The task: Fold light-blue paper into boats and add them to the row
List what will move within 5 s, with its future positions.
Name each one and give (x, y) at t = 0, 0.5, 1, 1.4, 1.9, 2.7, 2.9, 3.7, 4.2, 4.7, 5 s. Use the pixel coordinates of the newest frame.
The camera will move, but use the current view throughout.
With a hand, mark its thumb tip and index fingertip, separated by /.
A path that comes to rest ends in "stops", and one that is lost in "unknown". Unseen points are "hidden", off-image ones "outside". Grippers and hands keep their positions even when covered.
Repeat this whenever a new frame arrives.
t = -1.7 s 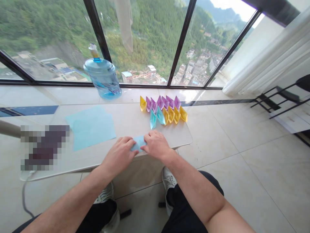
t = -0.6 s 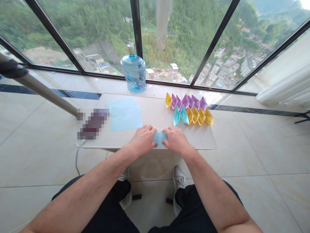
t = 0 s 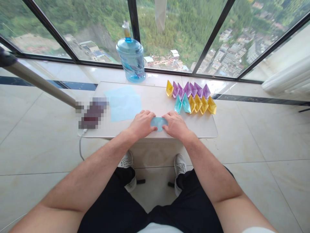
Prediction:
folded light-blue paper: (159, 123) (159, 122) (159, 123) (158, 123) (158, 123) (158, 123) (159, 123) (156, 131) stops
left hand: (156, 127)/(156, 118) (156, 127)/(155, 117) (156, 127)/(154, 119) (156, 126)/(154, 118) (156, 126)/(154, 118) (156, 126)/(154, 119) (156, 126)/(154, 119) (150, 126)/(152, 126) (144, 125)/(145, 127) (152, 128)/(154, 127) (150, 128)/(155, 128)
right hand: (163, 126)/(162, 119) (163, 125)/(161, 117) (164, 125)/(161, 118) (164, 125)/(157, 118) (164, 125)/(157, 119) (164, 125)/(158, 119) (164, 125)/(159, 119) (160, 127)/(160, 126) (168, 125)/(167, 127) (163, 128)/(161, 127) (162, 128)/(161, 128)

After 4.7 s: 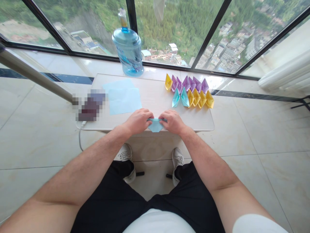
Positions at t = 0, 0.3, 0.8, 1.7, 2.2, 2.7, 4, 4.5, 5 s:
left hand: (150, 122)/(153, 121) (149, 122)/(153, 122) (151, 127)/(156, 122) (155, 127)/(157, 120) (154, 126)/(157, 119) (158, 133)/(156, 119) (158, 137)/(156, 119) (155, 135)/(152, 117) (159, 133)/(156, 117)
right hand: (161, 121)/(160, 121) (161, 122)/(160, 122) (161, 123)/(158, 121) (161, 120)/(160, 120) (164, 122)/(164, 124) (169, 123)/(167, 119) (161, 124)/(160, 118) (169, 125)/(168, 118) (169, 124)/(168, 121)

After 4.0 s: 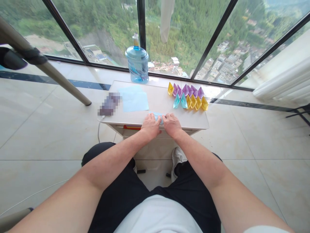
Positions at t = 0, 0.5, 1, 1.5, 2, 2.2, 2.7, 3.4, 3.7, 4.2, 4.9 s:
folded light-blue paper: (159, 119) (160, 119) (163, 120) (161, 106) (160, 109) (162, 114) (164, 110) stops
left hand: (161, 132)/(160, 117) (158, 131)/(157, 115) (162, 129)/(160, 115) (162, 105)/(162, 107) (159, 104)/(156, 102) (161, 109)/(158, 108) (160, 106)/(156, 106) (160, 105)/(158, 105) (161, 106)/(159, 106) (158, 104)/(158, 103) (158, 104)/(157, 103)
right hand: (164, 121)/(163, 117) (170, 122)/(170, 117) (171, 121)/(170, 119) (174, 98)/(174, 98) (164, 110)/(166, 111) (167, 113)/(166, 114) (170, 106)/(173, 109) (170, 106)/(172, 108) (169, 106)/(170, 108) (172, 107)/(170, 105) (174, 107)/(171, 104)

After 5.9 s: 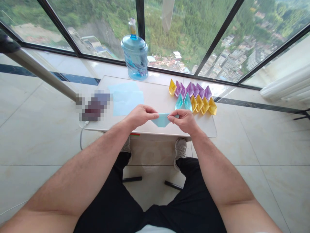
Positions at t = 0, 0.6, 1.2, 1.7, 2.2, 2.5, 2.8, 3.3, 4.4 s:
left hand: (161, 116)/(158, 117) (162, 116)/(160, 116) (167, 117)/(163, 119) (167, 120)/(165, 118) (160, 118)/(160, 113) (158, 112)/(157, 109) (157, 111)/(155, 109) (155, 112)/(152, 110) (159, 116)/(159, 115)
right hand: (167, 118)/(168, 118) (170, 112)/(170, 112) (167, 115)/(167, 113) (169, 115)/(171, 113) (172, 114)/(173, 113) (170, 114)/(169, 111) (171, 115)/(169, 110) (173, 115)/(171, 114) (168, 113)/(168, 113)

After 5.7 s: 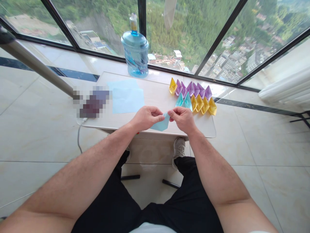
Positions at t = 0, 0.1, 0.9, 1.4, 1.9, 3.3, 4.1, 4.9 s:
folded light-blue paper: (162, 123) (162, 124) (160, 124) (162, 124) (167, 117) (162, 118) (162, 117) (162, 109)
left hand: (166, 118)/(163, 117) (167, 118)/(162, 118) (168, 115)/(162, 118) (167, 117)/(161, 119) (162, 114)/(159, 117) (161, 115)/(159, 118) (160, 114)/(158, 117) (164, 107)/(161, 108)
right hand: (166, 111)/(169, 117) (166, 110)/(169, 117) (162, 112)/(166, 116) (167, 109)/(172, 116) (171, 107)/(173, 112) (163, 115)/(162, 119) (164, 114)/(165, 118) (160, 112)/(160, 108)

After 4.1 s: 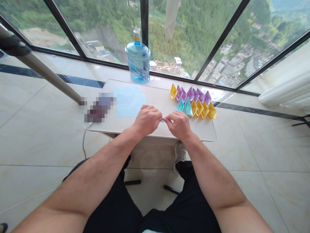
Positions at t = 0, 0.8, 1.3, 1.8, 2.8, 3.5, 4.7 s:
folded light-blue paper: (163, 121) (163, 113) (163, 113) (163, 114) (165, 118) (163, 121) (163, 114)
left hand: (162, 118)/(160, 121) (166, 112)/(163, 112) (165, 113)/(162, 111) (165, 114)/(163, 112) (162, 110)/(165, 112) (164, 111)/(164, 118) (164, 109)/(159, 102)
right hand: (165, 118)/(166, 123) (162, 116)/(162, 113) (163, 116)/(162, 113) (163, 117)/(162, 113) (164, 116)/(165, 120) (164, 118)/(160, 120) (163, 114)/(169, 106)

